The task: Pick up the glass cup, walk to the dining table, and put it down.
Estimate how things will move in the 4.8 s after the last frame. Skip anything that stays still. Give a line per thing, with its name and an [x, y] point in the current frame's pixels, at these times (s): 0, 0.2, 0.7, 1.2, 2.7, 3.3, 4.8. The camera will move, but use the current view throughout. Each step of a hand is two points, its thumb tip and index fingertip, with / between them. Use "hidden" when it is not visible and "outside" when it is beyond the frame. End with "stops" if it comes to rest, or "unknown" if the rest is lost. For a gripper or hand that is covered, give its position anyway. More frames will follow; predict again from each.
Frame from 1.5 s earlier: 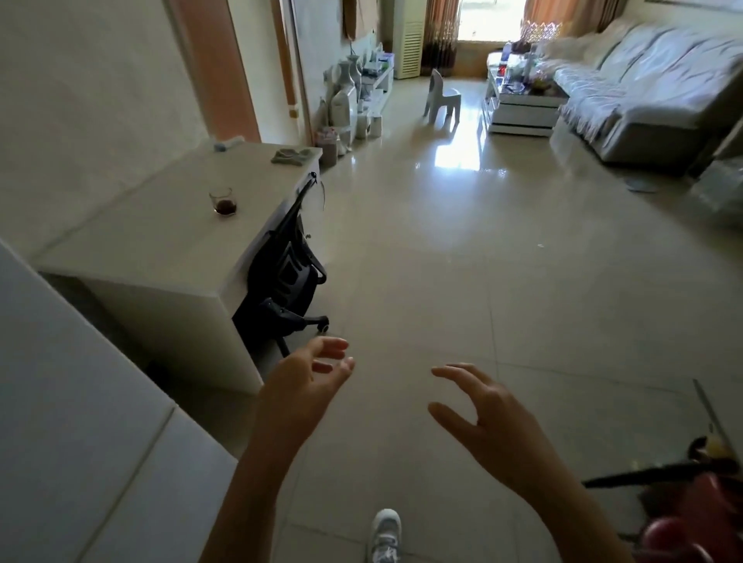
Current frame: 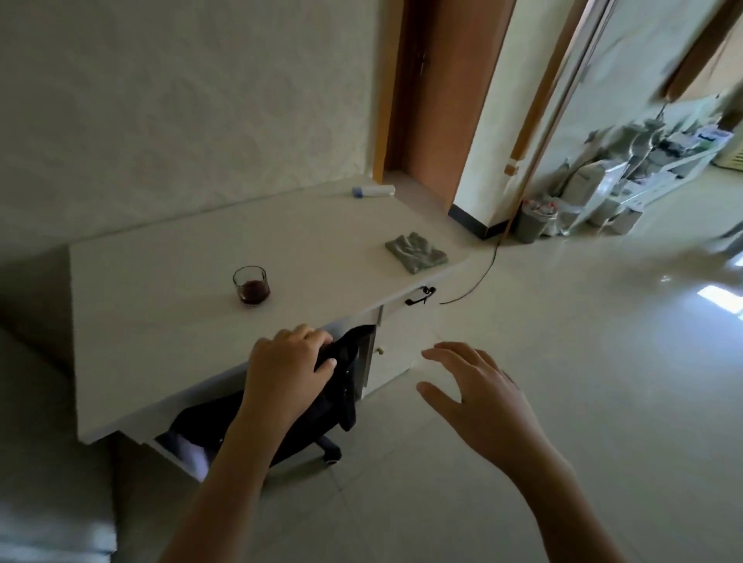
small glass cup with dark red drink: [252, 286] [252, 286] [252, 286] [252, 286] [284, 258] [249, 353] hidden
left hand: [335, 351]/[329, 331] [302, 319]/[293, 306] [252, 309]/[241, 300] [217, 309]/[207, 302] [233, 300]/[220, 293] [226, 462]/[206, 478] unknown
right hand: [417, 381]/[419, 344] [386, 310]/[383, 286] [293, 267]/[282, 258] [251, 288]/[234, 259] [285, 266]/[265, 246] [273, 362]/[217, 352] unknown

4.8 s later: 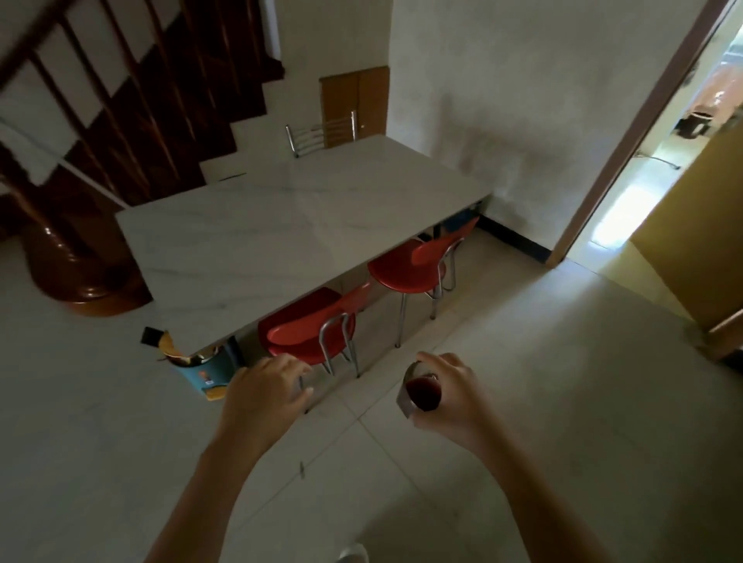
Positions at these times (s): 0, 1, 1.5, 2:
small glass cup with dark red drink: [420, 390] [327, 207] [312, 217] [305, 221]
left hand: [310, 394]/[306, 376] [282, 224]/[278, 221] [273, 225]/[267, 220] [265, 228]/[259, 224]
right hand: [409, 419]/[414, 357] [322, 214]/[319, 193] [312, 225]/[306, 209] [302, 231]/[299, 212]

